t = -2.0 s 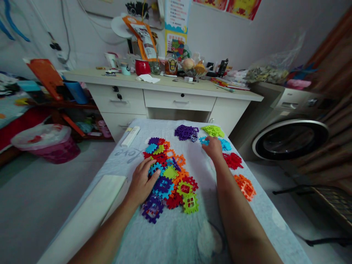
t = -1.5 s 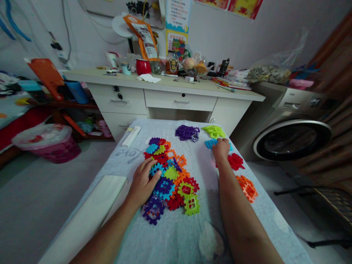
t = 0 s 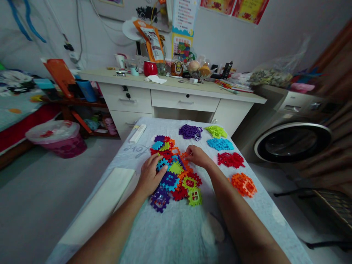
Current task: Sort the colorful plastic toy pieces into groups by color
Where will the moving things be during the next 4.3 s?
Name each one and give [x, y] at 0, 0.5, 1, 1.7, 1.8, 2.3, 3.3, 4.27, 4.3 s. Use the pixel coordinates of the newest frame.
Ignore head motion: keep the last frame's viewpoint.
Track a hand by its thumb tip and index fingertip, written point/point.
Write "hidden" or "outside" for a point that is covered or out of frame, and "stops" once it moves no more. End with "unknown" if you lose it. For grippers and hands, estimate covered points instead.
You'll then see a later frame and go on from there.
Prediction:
orange square frame piece: [185, 156] [198, 162] [210, 165] [239, 187] [239, 188] hidden hidden hidden hidden
lime green open frame piece: [189, 183] [189, 183] [189, 183] [189, 183] [189, 183] [193, 181] [202, 175] [215, 129] [215, 129]
left hand: [165, 165]/[164, 158] [171, 175]/[166, 157] [170, 201]/[170, 164] [174, 182]/[170, 160] [173, 179]/[168, 159] [169, 172]/[166, 159] [174, 174]/[170, 159] [170, 169]/[170, 158] [170, 169]/[170, 158]
right hand: [188, 159]/[188, 156] [198, 166]/[198, 161] [210, 170]/[208, 161] [235, 191]/[232, 181] [234, 190]/[232, 182] [199, 190]/[198, 181] [203, 181]/[201, 171] [217, 129]/[218, 127] [217, 128]/[218, 127]

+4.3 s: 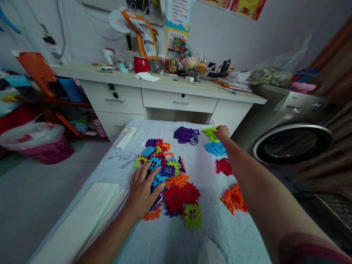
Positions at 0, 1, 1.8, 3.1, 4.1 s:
purple plastic piece: [181, 164] [181, 164] [198, 137] [194, 134] hidden
right hand: [215, 131]/[216, 130] [189, 154]/[188, 153] [200, 140]/[198, 137] [197, 140]/[193, 134] [180, 171]/[175, 165]

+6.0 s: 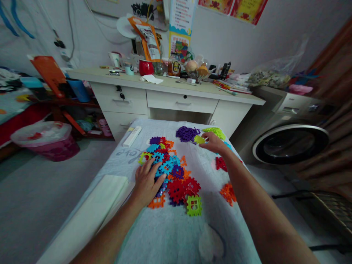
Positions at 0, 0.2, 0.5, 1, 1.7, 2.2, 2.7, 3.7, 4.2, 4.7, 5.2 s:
lime green solid square piece: [200, 139] [213, 131] [213, 130] [213, 129] hidden hidden hidden hidden hidden hidden hidden
lime green window piece: [194, 205] [194, 205] [194, 205] [194, 205] [194, 205] [194, 205] [195, 192] [195, 185] [203, 190] stops
red square piece: hidden hidden hidden hidden [189, 184] [191, 185] [188, 182] [189, 174] [190, 174] [225, 162] [237, 163]
left hand: [163, 173]/[162, 164] [163, 173]/[162, 163] [163, 173]/[162, 163] [163, 174]/[162, 163] [168, 187]/[163, 165] [165, 181]/[162, 165] [171, 194]/[167, 168] [170, 188]/[168, 170] stops
right hand: [200, 144]/[201, 138] [213, 135]/[216, 129] [215, 130]/[217, 128] [215, 130]/[216, 126] [190, 191]/[186, 174] [195, 180]/[195, 176] [192, 199]/[187, 176] [195, 176]/[196, 163] [187, 182]/[190, 169] [222, 164]/[226, 157] [235, 164]/[239, 161]

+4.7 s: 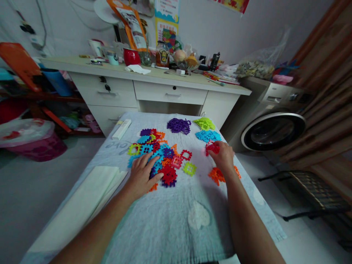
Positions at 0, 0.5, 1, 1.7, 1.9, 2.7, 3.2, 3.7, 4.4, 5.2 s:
lime green window piece: [189, 169] [189, 169] [189, 169] [189, 169] [189, 169] [189, 169] [189, 169] [189, 169] [192, 157] [191, 158]
red square piece: [213, 148] [224, 149] [220, 149] hidden hidden hidden hidden hidden hidden hidden
red open frame piece: [186, 155] [186, 155] [186, 155] [186, 156] [186, 155] [215, 150] hidden hidden hidden hidden
right hand: [210, 150]/[214, 144] [222, 150]/[226, 147] [218, 148]/[220, 145] [186, 160]/[187, 153] [187, 158]/[188, 152] [214, 152]/[217, 147] [201, 152]/[201, 149] [187, 177]/[187, 164] [192, 159]/[192, 152] [192, 162]/[192, 155]

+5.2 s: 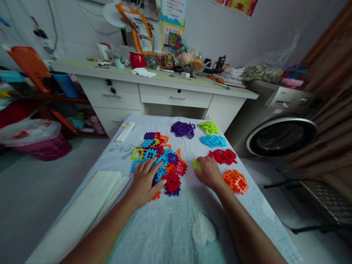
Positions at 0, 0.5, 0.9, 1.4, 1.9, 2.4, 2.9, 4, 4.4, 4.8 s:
lime green window piece: [197, 165] [215, 131] [211, 124] [208, 124] [206, 124] hidden hidden hidden hidden hidden
red window piece: [181, 168] [181, 168] [181, 168] [181, 168] [181, 168] [181, 166] [190, 161] [197, 164] [217, 155] [218, 155]
right hand: [197, 169]/[197, 161] [214, 134]/[216, 131] [212, 126]/[214, 123] [209, 124]/[211, 121] [207, 131]/[207, 126] [180, 173]/[179, 158] [187, 169]/[188, 155] [195, 168]/[197, 158] [217, 155]/[219, 150] [219, 156]/[219, 151]

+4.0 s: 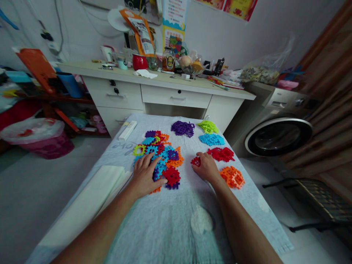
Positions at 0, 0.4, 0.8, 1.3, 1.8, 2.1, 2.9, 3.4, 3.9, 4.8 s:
red window piece: [196, 161] [215, 152] [216, 153] hidden hidden hidden hidden hidden hidden hidden
red solid toothed piece: [172, 177] [172, 177] [172, 177] [172, 177] [172, 174] [174, 170] [188, 163] [213, 152] [220, 153] hidden
left hand: [163, 178]/[162, 158] [163, 178]/[162, 158] [164, 178]/[162, 158] [163, 178]/[162, 159] [163, 177]/[161, 159] [163, 176]/[161, 158] [164, 184]/[162, 159] [166, 186]/[163, 159] [164, 179]/[161, 159] [164, 179]/[161, 158]
right hand: [194, 165]/[196, 155] [215, 152]/[217, 147] [217, 154]/[217, 149] [201, 156]/[200, 152] [170, 183]/[171, 169] [178, 171]/[177, 170] [188, 170]/[187, 158] [209, 154]/[216, 147] [218, 155]/[222, 149] [177, 184]/[174, 169]

